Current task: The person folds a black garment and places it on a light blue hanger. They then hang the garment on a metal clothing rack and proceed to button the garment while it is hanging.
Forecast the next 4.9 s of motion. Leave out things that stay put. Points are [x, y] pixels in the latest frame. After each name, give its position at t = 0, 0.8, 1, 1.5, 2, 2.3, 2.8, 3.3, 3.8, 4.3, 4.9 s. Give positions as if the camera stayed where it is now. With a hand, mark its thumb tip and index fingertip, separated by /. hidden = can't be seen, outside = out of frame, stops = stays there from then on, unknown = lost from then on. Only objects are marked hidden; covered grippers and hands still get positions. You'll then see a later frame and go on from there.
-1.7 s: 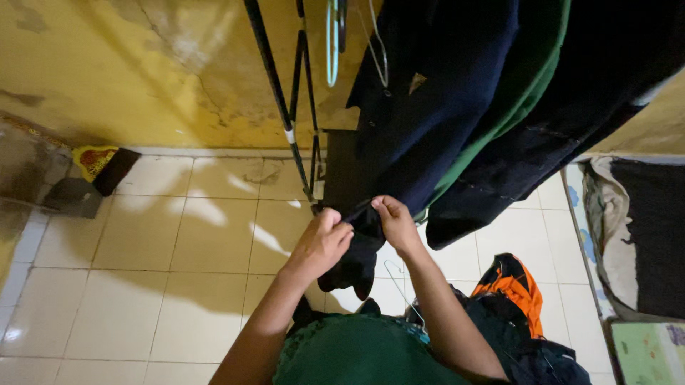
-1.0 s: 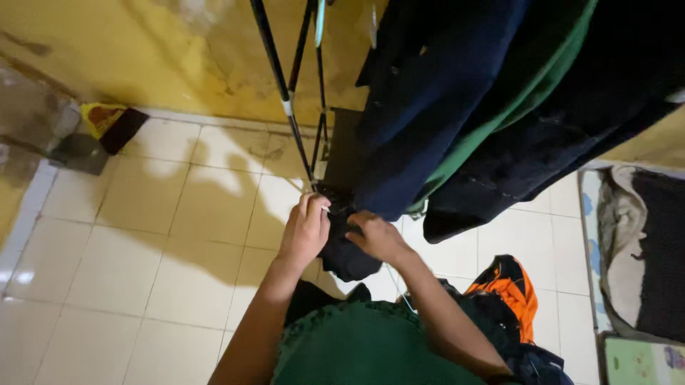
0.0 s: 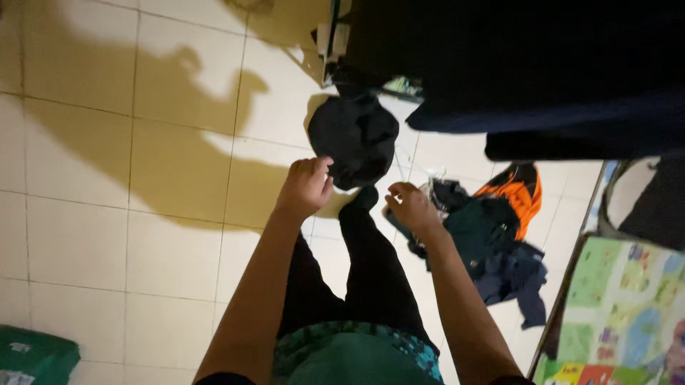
black garment: [353, 139] [353, 139] [353, 139] [346, 127] [356, 138] [370, 146] [395, 177] [380, 223] [376, 266] [353, 273] [314, 253]
left hand: [329, 180]/[328, 161] [328, 175]/[328, 163] [334, 166]/[332, 156] [344, 165]/[340, 145] [335, 137]/[335, 130] [327, 141]/[332, 137] [347, 178]/[346, 156] [365, 168]/[368, 145] [370, 179]/[376, 152] [362, 176]/[367, 169] [336, 179]/[352, 176]
right hand: [387, 198]/[392, 191] [363, 176]/[366, 176] [359, 161]/[361, 163] [347, 154]/[352, 153] [353, 153]/[356, 136] [348, 168]/[354, 154] [369, 184]/[378, 178] [388, 181]/[385, 175] [391, 181]/[391, 176] [374, 185]/[381, 178] [371, 167]/[373, 164]

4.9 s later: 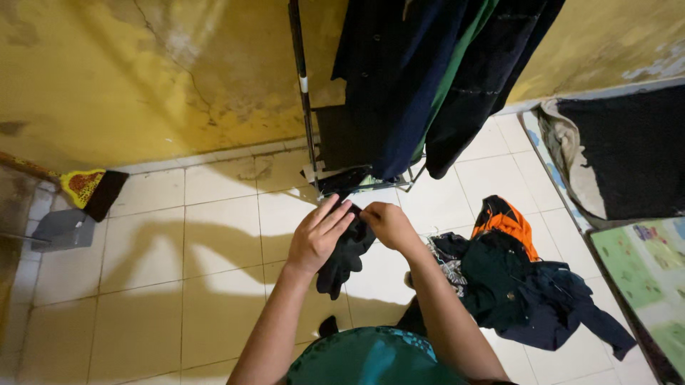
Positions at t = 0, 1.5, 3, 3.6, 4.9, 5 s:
black garment: [345, 255] [371, 255] [358, 226] [382, 233] [359, 206] [357, 210]
left hand: [339, 225]/[351, 214] [360, 237]/[364, 224] [352, 215]/[351, 209] [387, 208]/[382, 204] [360, 181]/[349, 174] [363, 182]/[347, 176]
right hand: [366, 213]/[367, 211] [382, 233]/[372, 214] [373, 226]/[371, 202] [401, 201]/[401, 198] [371, 152]/[373, 150] [369, 148]/[371, 146]

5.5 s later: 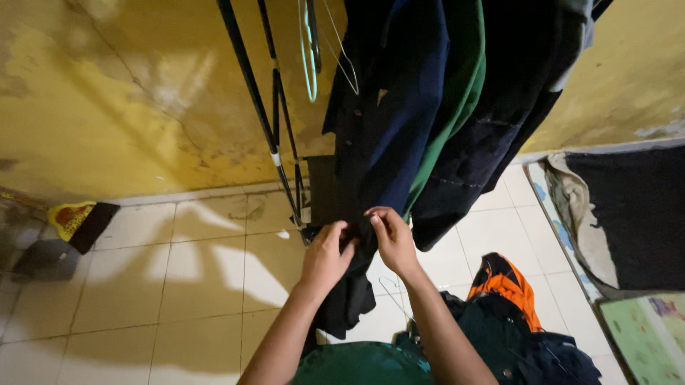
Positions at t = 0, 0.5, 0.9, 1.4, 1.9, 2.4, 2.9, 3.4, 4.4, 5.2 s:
black garment: [349, 283] [346, 277] [346, 285] [353, 280] [355, 272] [352, 279] [349, 268] [346, 280] [345, 288] [336, 261]
left hand: [352, 240]/[346, 224] [329, 229]/[328, 222] [352, 242]/[327, 224] [360, 252]/[346, 229] [338, 235]/[340, 233] [348, 247]/[339, 235] [330, 237]/[326, 231] [347, 248]/[328, 240] [341, 256]/[343, 236] [293, 256]/[284, 220]
right hand: [375, 218]/[371, 216] [379, 231]/[373, 225] [363, 245]/[361, 238] [380, 214]/[377, 220] [376, 220]/[376, 226] [363, 234]/[363, 231] [376, 217]/[375, 214] [357, 234]/[364, 235] [352, 252]/[348, 242] [363, 234]/[366, 236]

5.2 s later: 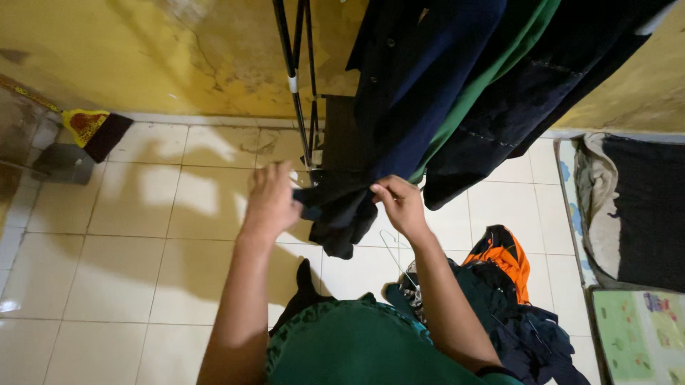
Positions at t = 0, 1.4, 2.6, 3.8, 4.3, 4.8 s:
black garment: [340, 212] [311, 174] [340, 203] [324, 173] [328, 161] [310, 190]
left hand: [297, 200]/[292, 161] [265, 150]/[259, 115] [308, 178]/[304, 162] [307, 142]/[316, 114] [292, 110]/[281, 102] [306, 115]/[292, 101]
right hand: [372, 188]/[375, 191] [360, 152]/[365, 157] [384, 139]/[382, 128] [349, 131]/[350, 123] [377, 96]/[379, 88] outside

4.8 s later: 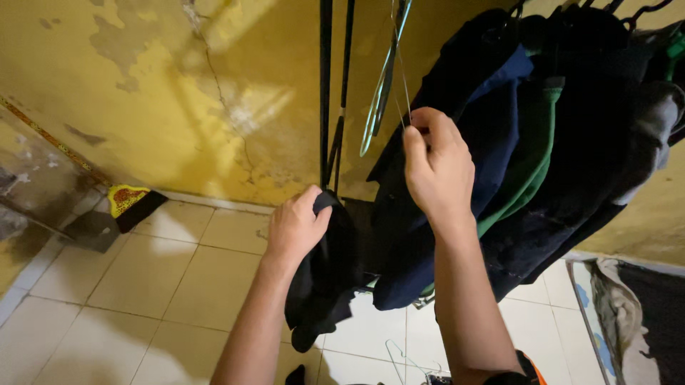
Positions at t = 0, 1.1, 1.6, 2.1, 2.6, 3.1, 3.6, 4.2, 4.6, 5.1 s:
thin silver wire hanger: [402, 75] [418, 72] [418, 77] [390, 101] stops
black plastic hanger: [387, 66] [403, 55] [407, 48] [389, 57] [389, 57] [396, 71] [394, 49] [389, 52] [395, 43] [409, 43]
right hand: [411, 130]/[418, 113] [415, 126]/[428, 113] [423, 122]/[435, 121] [373, 165]/[390, 130] [332, 144]/[371, 121] [366, 148]/[379, 139] [399, 114]/[413, 106] [380, 84]/[390, 92] [369, 98]/[386, 96] [410, 90]/[416, 98]

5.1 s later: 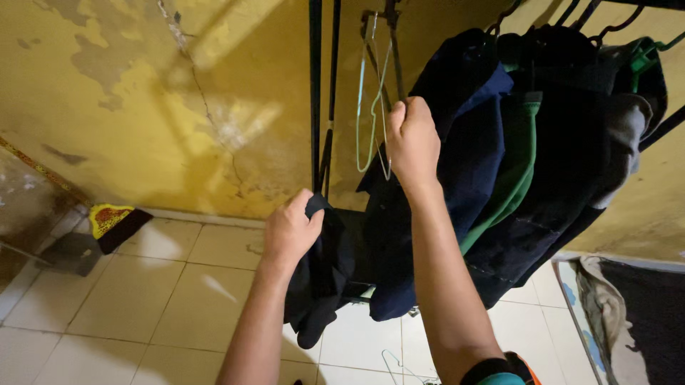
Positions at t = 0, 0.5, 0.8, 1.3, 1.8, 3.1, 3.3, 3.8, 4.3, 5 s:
black garment: [319, 273] [322, 275] [319, 275] [335, 264] [338, 262] [342, 298] [347, 303] [346, 310] [304, 311] [291, 275]
light blue hanger: [369, 96] [369, 96] [369, 96] [350, 106] [351, 110] [377, 155] [402, 191] [401, 202] [350, 212] [365, 252]
black plastic hanger: [395, 59] [393, 69] [388, 84] [394, 77] [396, 80] [403, 103] stops
left hand: [321, 208]/[311, 197] [322, 210]/[313, 201] [320, 212]/[312, 203] [348, 183]/[331, 170] [341, 184]/[337, 185] [352, 253]/[345, 241] [350, 271]/[351, 247] [336, 280]/[330, 268] [304, 258]/[291, 231] [285, 243]/[279, 209]
right hand: [398, 103]/[404, 110] [391, 125]/[388, 132] [389, 143]/[386, 148] [402, 136]/[395, 145] [412, 135]/[406, 143] [354, 212]/[350, 214] [361, 223]/[358, 226] [366, 232]/[362, 234] [361, 235]/[359, 245] [391, 254]/[402, 268]

